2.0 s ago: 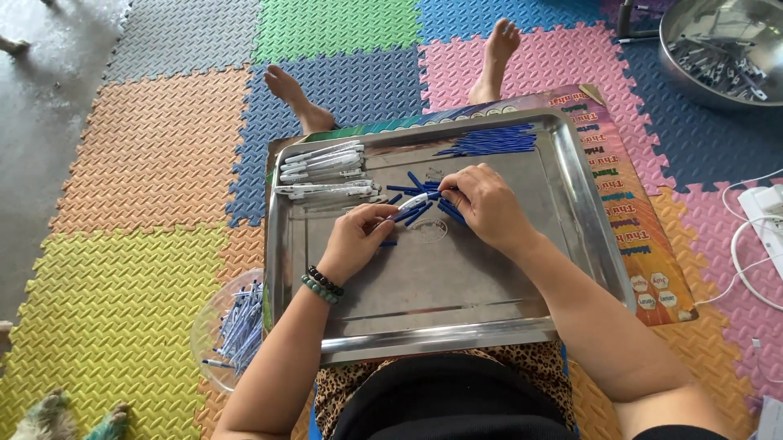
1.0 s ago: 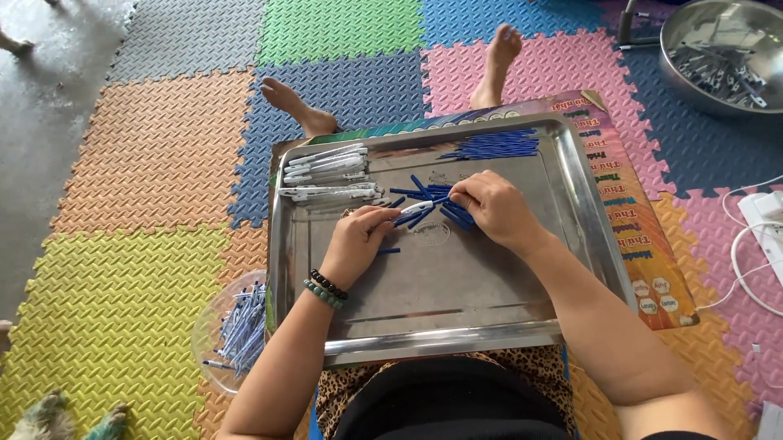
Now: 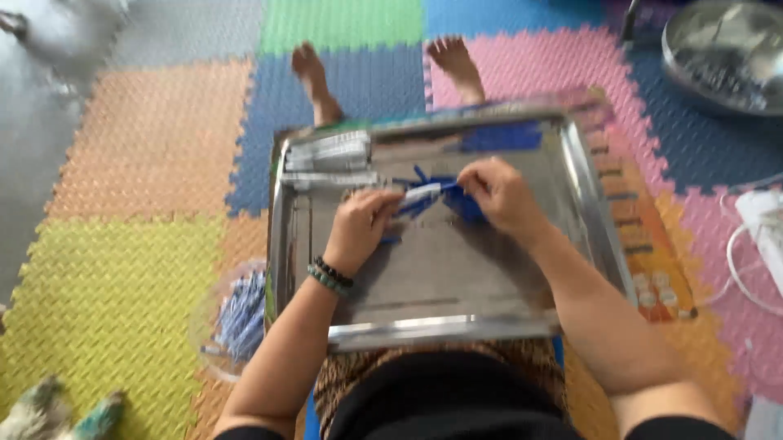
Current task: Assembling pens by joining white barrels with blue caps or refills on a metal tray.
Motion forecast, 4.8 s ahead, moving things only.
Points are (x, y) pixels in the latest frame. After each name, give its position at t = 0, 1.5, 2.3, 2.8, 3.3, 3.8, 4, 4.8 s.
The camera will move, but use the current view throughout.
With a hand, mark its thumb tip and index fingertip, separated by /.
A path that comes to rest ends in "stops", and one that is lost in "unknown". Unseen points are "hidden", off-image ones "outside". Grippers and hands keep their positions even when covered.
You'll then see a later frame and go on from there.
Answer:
left hand: (395, 207)/(403, 194) (397, 210)/(407, 200) (398, 208)/(406, 198) (398, 209)/(405, 202) (399, 209)/(409, 203) (399, 209)/(409, 201) (400, 209)/(409, 201) (219, 307)/(215, 298)
right hand: (464, 180)/(462, 184) (449, 197)/(448, 191) (449, 190)/(447, 190) (448, 190)/(445, 203) (449, 185)/(453, 217) (448, 187)/(446, 211) (448, 187)/(450, 208) (475, 173)/(469, 170)

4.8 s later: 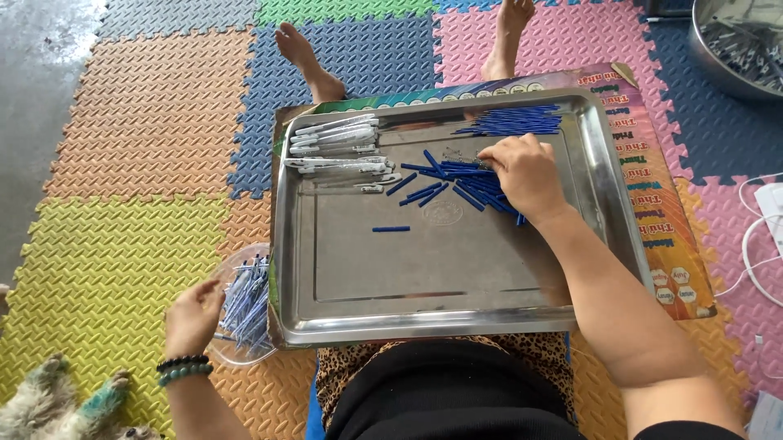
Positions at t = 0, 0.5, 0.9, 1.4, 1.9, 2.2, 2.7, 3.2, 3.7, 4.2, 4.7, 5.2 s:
white and clear pen barrel: hidden (365, 189) (387, 186) (436, 185) (435, 187) (426, 177) (403, 175) (414, 183) (422, 192) (417, 185) (418, 188) (422, 191)
thin blue pen refill: hidden hidden hidden hidden hidden hidden (484, 148) (461, 165) hidden hidden hidden hidden
left hand: (222, 293)/(217, 283) (349, 198)/(356, 186) (376, 194)/(378, 188) (428, 195)/(428, 180) (426, 200)/(427, 183) (418, 195)/(419, 171) (402, 195)/(400, 169) (407, 200)/(411, 176) (415, 204)/(425, 179) (410, 198)/(414, 174) (408, 199)/(416, 177) (411, 199)/(419, 180)
right hand: (488, 160)/(481, 156) (493, 156)/(491, 152) (490, 155)/(490, 148) (461, 171)/(467, 162) (454, 181)/(460, 173) (481, 162)/(479, 159) (504, 148)/(508, 149) (484, 156)/(486, 152) (460, 175)/(454, 162) (474, 167)/(475, 162) (464, 173)/(466, 168) (462, 177)/(463, 173)

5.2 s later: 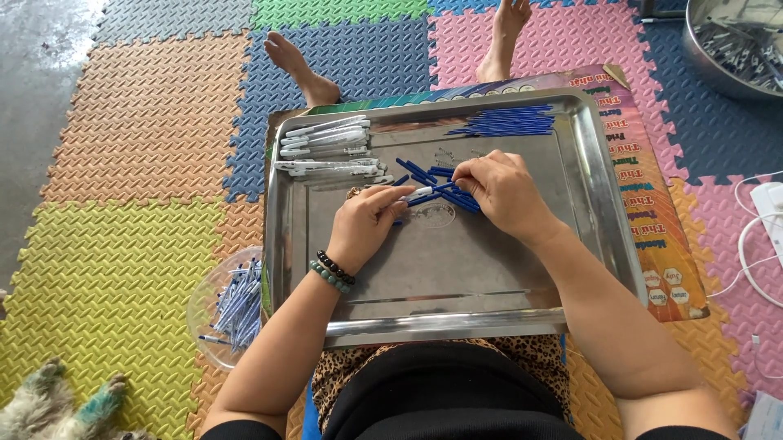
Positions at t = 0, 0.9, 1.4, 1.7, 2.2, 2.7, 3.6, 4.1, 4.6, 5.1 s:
white and clear pen barrel: (415, 196) (420, 199) (429, 186) (428, 187) (427, 189) (428, 190) hidden hidden hidden hidden
white and clear pen barrel: hidden hidden hidden hidden hidden hidden hidden (355, 169) (393, 163) (438, 191)
left hand: (403, 203)/(411, 185) (409, 209)/(416, 193) (403, 204)/(408, 191) (402, 202)/(405, 190) (401, 201)/(405, 189) (403, 203)/(408, 193) (193, 274)/(181, 256) (338, 180)/(343, 169) (389, 161)/(371, 150) (419, 204)/(424, 185)
right hand: (454, 181)/(455, 177) (445, 194)/(446, 191) (457, 176)/(459, 178) (458, 178)/(453, 177) (456, 182)/(460, 185) (457, 182)/(458, 189) (463, 160)/(465, 156) (479, 159)/(477, 151) (458, 169)/(457, 166) (460, 171)/(462, 167)

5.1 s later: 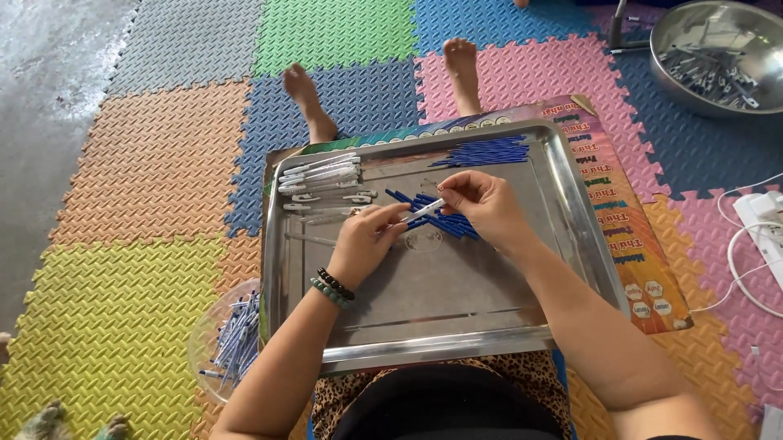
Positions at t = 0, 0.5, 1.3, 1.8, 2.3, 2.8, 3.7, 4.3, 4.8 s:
white and clear pen barrel: (422, 213) (420, 210) (421, 207) (392, 193) (403, 204) (410, 209) (415, 215) (418, 216) (421, 215)
left hand: (405, 226)/(409, 207) (395, 225)/(404, 211) (401, 231)/(407, 212) (377, 213)/(383, 196) (390, 222)/(395, 205) (392, 226)/(401, 207) (392, 228)/(403, 215) (395, 229)/(404, 221) (399, 227)/(407, 222)
right hand: (442, 193)/(444, 189) (446, 200)/(443, 198) (446, 201)/(438, 192) (451, 205)/(454, 204) (453, 211)/(454, 205) (446, 202)/(442, 196) (452, 204)/(446, 199) (441, 209)/(440, 214) (443, 209)/(444, 210)

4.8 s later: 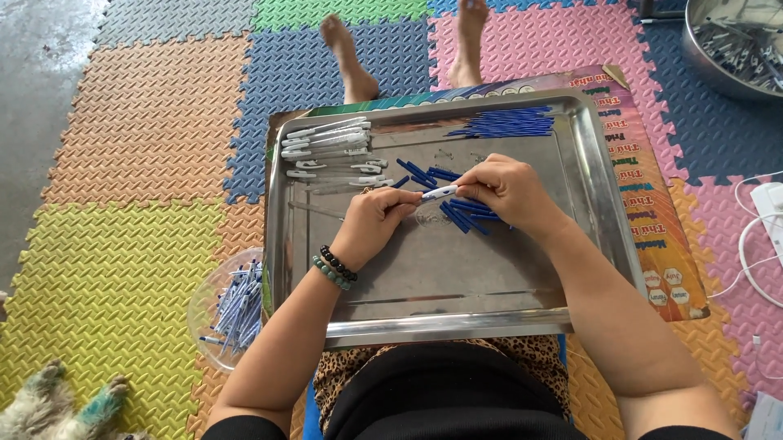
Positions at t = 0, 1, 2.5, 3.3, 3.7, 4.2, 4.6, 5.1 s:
white and clear pen barrel: (436, 193) (415, 181) (307, 131) (389, 173) (406, 175) (413, 174) (419, 174) (422, 176)
short blue pen plunger: hidden (439, 164) (288, 90) (394, 138) (404, 147) (412, 145) stops
thin blue pen refill: hidden hidden hidden (489, 148) (460, 155) (425, 173) (427, 176) (432, 177)
left hand: (411, 205)/(420, 200) (402, 199)/(414, 175) (312, 158)/(299, 116) (391, 178)/(394, 158) (402, 183)/(409, 166) (413, 187)/(415, 161) (416, 189)/(412, 162) (423, 189)/(414, 162)
right hand: (459, 188)/(459, 189) (499, 154)/(497, 142) (523, 151)/(527, 149) (502, 151)/(501, 147) (464, 159)/(465, 158) (431, 183)/(430, 178) stops

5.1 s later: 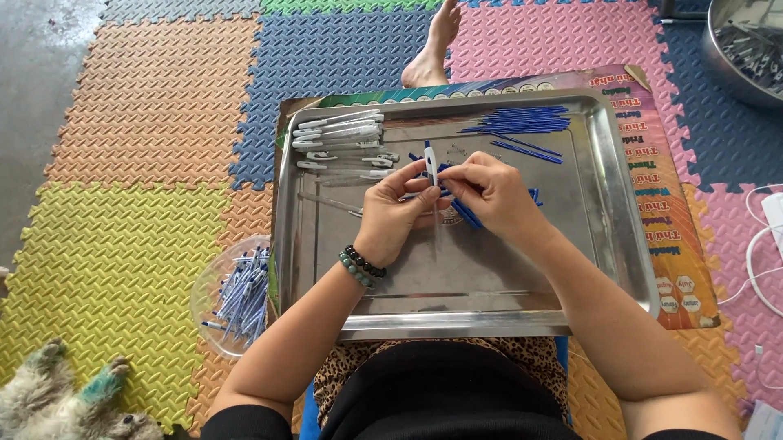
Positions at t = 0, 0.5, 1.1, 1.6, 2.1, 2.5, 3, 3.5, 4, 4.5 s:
white and clear pen barrel: (433, 176) (436, 178) (455, 193) (453, 190) (453, 190) (455, 193) (453, 196) (458, 195) (431, 185) (430, 191)
short blue pen plunger: (427, 144) (429, 146) (463, 169) (468, 166) (466, 169) (473, 172) (469, 177) (474, 180) hidden hidden
thin blue pen refill: (444, 177) (447, 185) (479, 159) (497, 149) (493, 154) (504, 150) (499, 156) (489, 162) (482, 158) (474, 154)
left hand: (434, 189)/(425, 161) (440, 191)/(426, 163) (452, 217)/(450, 181) (443, 214)/(447, 185) (441, 214)/(445, 187) (440, 216)/(448, 188) (436, 211)/(446, 186) (438, 211)/(451, 189) (416, 196)/(430, 183) (422, 196)/(433, 183)
right hand: (449, 184)/(441, 178) (450, 187)/(448, 182) (462, 159)/(467, 170) (475, 148)/(474, 158) (468, 150)/(467, 153) (473, 148)/(486, 167) (468, 158)/(481, 178) (475, 155)/(482, 192) (497, 157)/(482, 151) (476, 156)/(472, 153)

